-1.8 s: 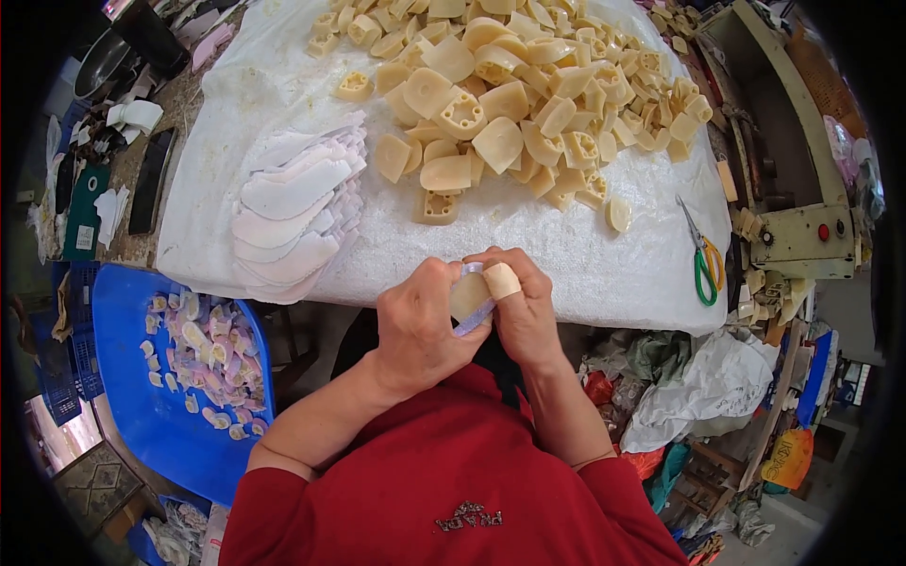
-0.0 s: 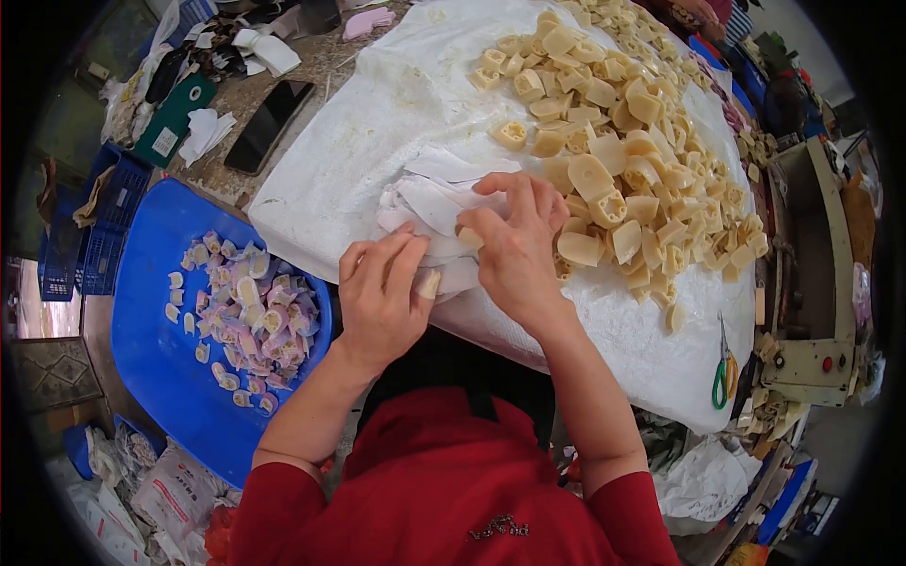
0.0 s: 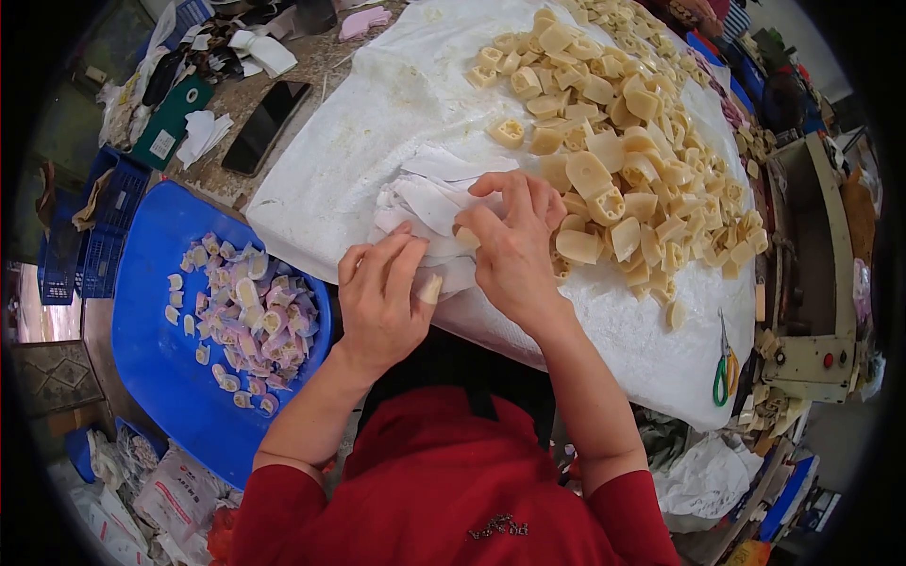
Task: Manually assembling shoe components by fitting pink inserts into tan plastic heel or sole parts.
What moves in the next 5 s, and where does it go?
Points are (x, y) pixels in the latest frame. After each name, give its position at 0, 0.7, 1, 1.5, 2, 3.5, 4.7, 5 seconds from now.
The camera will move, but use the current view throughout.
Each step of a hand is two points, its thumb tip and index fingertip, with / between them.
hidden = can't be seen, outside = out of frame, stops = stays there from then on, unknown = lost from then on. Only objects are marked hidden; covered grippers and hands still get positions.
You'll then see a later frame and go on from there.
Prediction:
curved pale lilac strip: (433, 209) (532, 292) (543, 300) (544, 300) (539, 303) (566, 342) (582, 347) (574, 348)
tan plastic heel piece: (674, 314) (666, 316) (663, 317) (613, 335) (574, 344) (562, 356) stops
left hand: (430, 281)/(425, 245) (536, 300)/(552, 279) (547, 309)/(559, 290) (544, 297)/(561, 286) (548, 325)/(570, 313) (561, 351)/(567, 335) (550, 368)/(556, 365) (554, 362)/(561, 361)
right hand: (487, 237)/(466, 218) (646, 317)/(662, 298) (668, 329)/(679, 312) (609, 349)/(637, 328) (570, 341)/(605, 341) (565, 361)/(578, 351) (605, 359)/(590, 345) (592, 363)/(576, 341)

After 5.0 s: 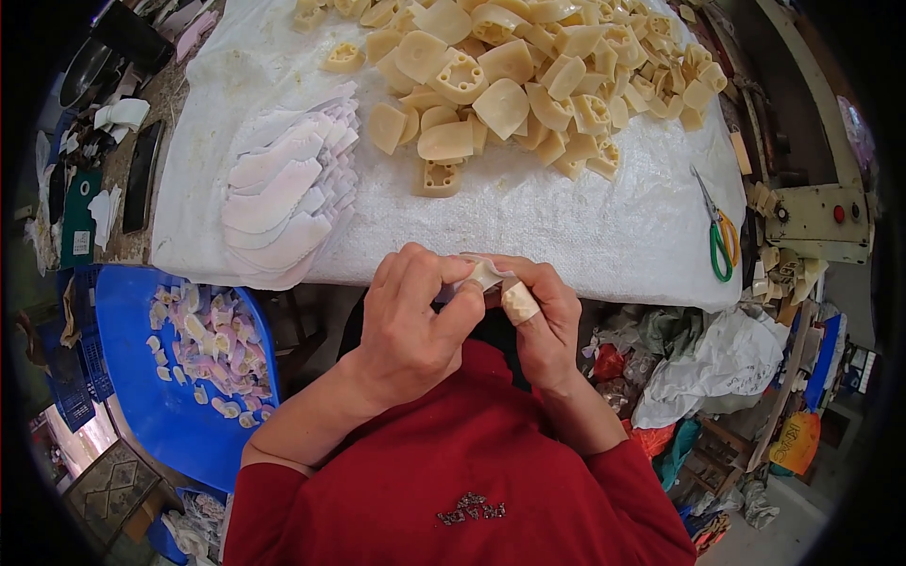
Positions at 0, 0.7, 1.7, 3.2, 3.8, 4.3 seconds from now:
curved pale lilac strip: (484, 275) (478, 302) (489, 275) (456, 242) (465, 252) (470, 302)
tan plastic heel piece: (477, 282) (460, 303) (478, 270) (465, 269) (467, 261) (474, 286)
left hand: (465, 299)/(466, 297) (457, 303)/(457, 300) (479, 284)/(467, 271) (452, 251)/(457, 199) (481, 306)/(437, 184) (452, 302)/(480, 250)
right hand: (513, 287)/(488, 263) (473, 293)/(462, 245) (499, 290)/(497, 271) (488, 269)/(452, 240) (471, 265)/(482, 222) (502, 241)/(489, 255)

